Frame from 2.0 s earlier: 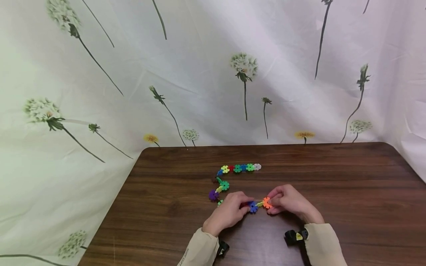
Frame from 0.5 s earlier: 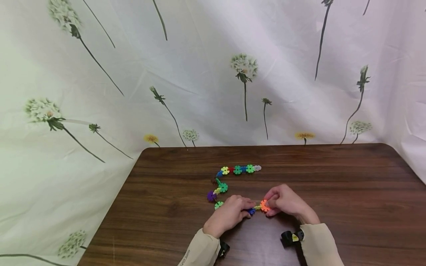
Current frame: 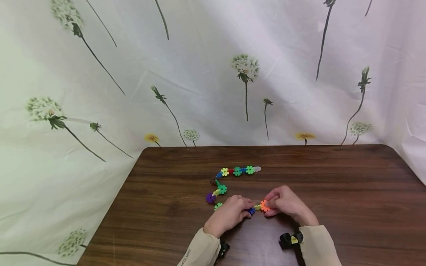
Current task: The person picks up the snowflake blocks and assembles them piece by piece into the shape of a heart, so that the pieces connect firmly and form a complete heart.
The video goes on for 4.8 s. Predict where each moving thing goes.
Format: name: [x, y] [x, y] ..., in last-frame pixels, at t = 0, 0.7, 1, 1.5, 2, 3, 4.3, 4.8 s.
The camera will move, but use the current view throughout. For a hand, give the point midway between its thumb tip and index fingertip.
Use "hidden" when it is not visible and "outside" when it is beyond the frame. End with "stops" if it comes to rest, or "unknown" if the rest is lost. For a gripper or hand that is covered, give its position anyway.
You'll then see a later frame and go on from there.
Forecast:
chain of colorful snowflake blocks: [222, 189] [220, 191] [219, 191] [220, 192] [219, 193] [230, 180] [250, 172] [250, 173]
left hand: [246, 210] [245, 209] [242, 206] [206, 190] [200, 194] [211, 178] [225, 188] [237, 204]
right hand: [257, 203] [256, 203] [253, 202] [254, 183] [236, 170] [253, 179] [263, 190] [257, 197]

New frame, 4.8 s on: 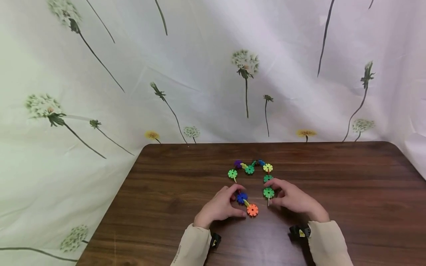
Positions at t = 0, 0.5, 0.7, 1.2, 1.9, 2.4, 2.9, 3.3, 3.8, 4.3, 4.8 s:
right hand: [257, 194] [255, 195] [254, 195] [251, 192] [249, 193] [249, 194] [248, 196] [246, 195] stops

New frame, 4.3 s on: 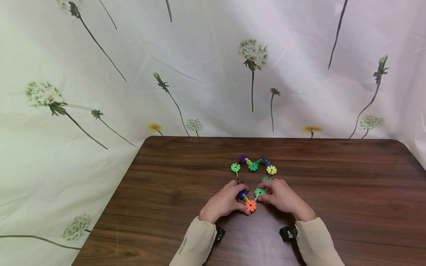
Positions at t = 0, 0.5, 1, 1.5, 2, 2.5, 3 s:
left hand: [241, 201] [240, 200] [240, 196] [239, 197] [239, 191] [238, 192] [231, 183]

